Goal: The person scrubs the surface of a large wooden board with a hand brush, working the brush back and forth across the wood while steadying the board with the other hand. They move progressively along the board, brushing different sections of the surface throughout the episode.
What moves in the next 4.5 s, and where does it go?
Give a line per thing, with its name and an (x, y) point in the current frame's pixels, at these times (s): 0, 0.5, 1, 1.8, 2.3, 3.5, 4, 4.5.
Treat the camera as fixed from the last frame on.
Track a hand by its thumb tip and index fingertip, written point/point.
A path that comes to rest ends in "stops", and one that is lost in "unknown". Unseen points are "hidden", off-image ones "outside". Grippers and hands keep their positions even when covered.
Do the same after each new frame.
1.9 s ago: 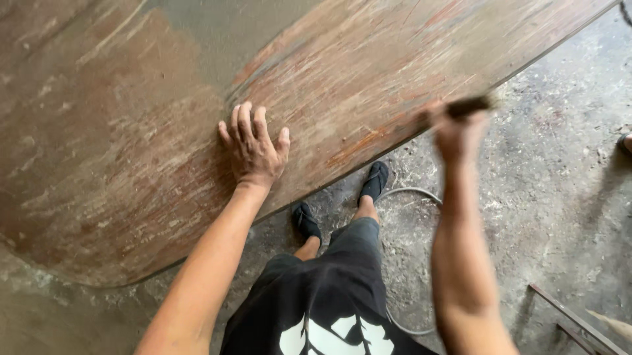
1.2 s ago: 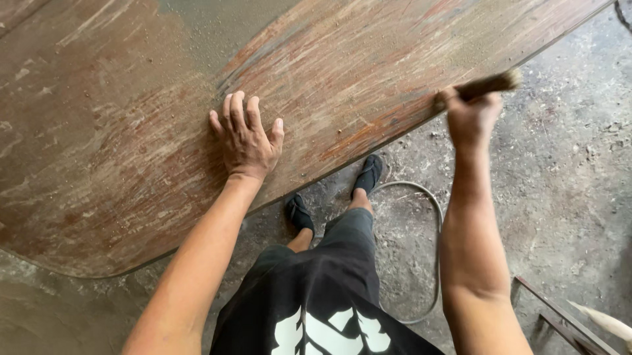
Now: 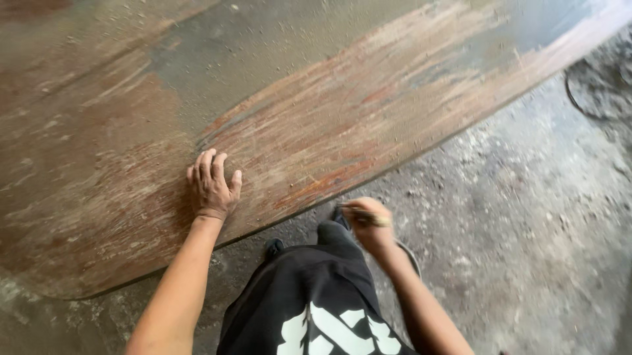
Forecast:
wooden-handled hand brush: (365, 215) (501, 183) (482, 184) (486, 170) (548, 58) (413, 108) (379, 133) (380, 130)
left hand: (239, 170)/(222, 152) (267, 207)/(245, 192) (284, 203)/(257, 186) (308, 187)/(269, 163) (299, 114)/(278, 114) (301, 119)/(274, 118) stops
right hand: (348, 211)/(350, 207) (467, 177)/(467, 174) (451, 182)/(451, 178) (454, 170)/(456, 166) (512, 72)/(515, 70) (422, 96)/(428, 106) (407, 119)/(406, 123) (402, 110)/(399, 115)

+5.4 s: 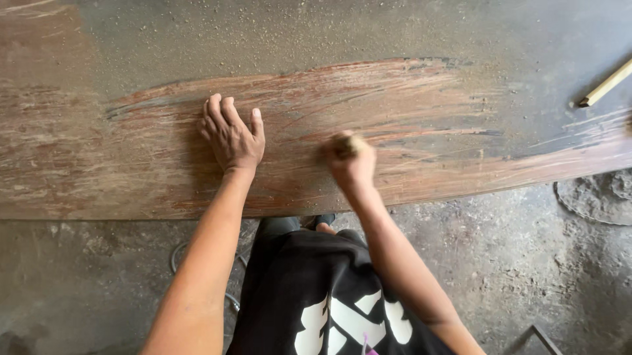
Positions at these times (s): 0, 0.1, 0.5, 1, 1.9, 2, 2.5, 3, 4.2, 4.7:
wooden-handled hand brush: (345, 147) (364, 142) (336, 142) (327, 147) (368, 124) (340, 132) (358, 127) (376, 131) (552, 49) (377, 170)
right hand: (359, 135)/(359, 141) (369, 134)/(370, 141) (368, 134)/(364, 143) (360, 130)/(356, 141) (365, 126)/(363, 134) (359, 126)/(357, 137) (379, 123)/(378, 127) (382, 128)/(379, 137) (502, 47)/(495, 54) (355, 165)/(357, 165)

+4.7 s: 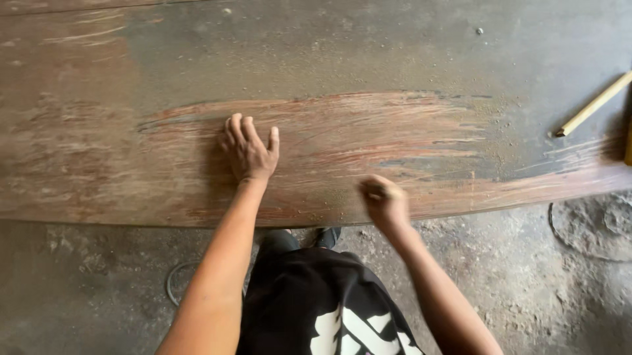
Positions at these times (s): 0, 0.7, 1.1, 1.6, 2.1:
wooden-handled hand brush: (378, 190) (443, 209) (422, 209) (375, 222) (419, 149)
left hand: (274, 126)/(249, 116) (243, 211)/(224, 194) (246, 206)/(228, 181) (248, 223)/(242, 192) (191, 204)/(174, 188)
right hand: (358, 185)/(359, 185) (414, 203)/(415, 199) (391, 201)/(392, 197) (347, 212)/(351, 204) (393, 145)/(397, 143)

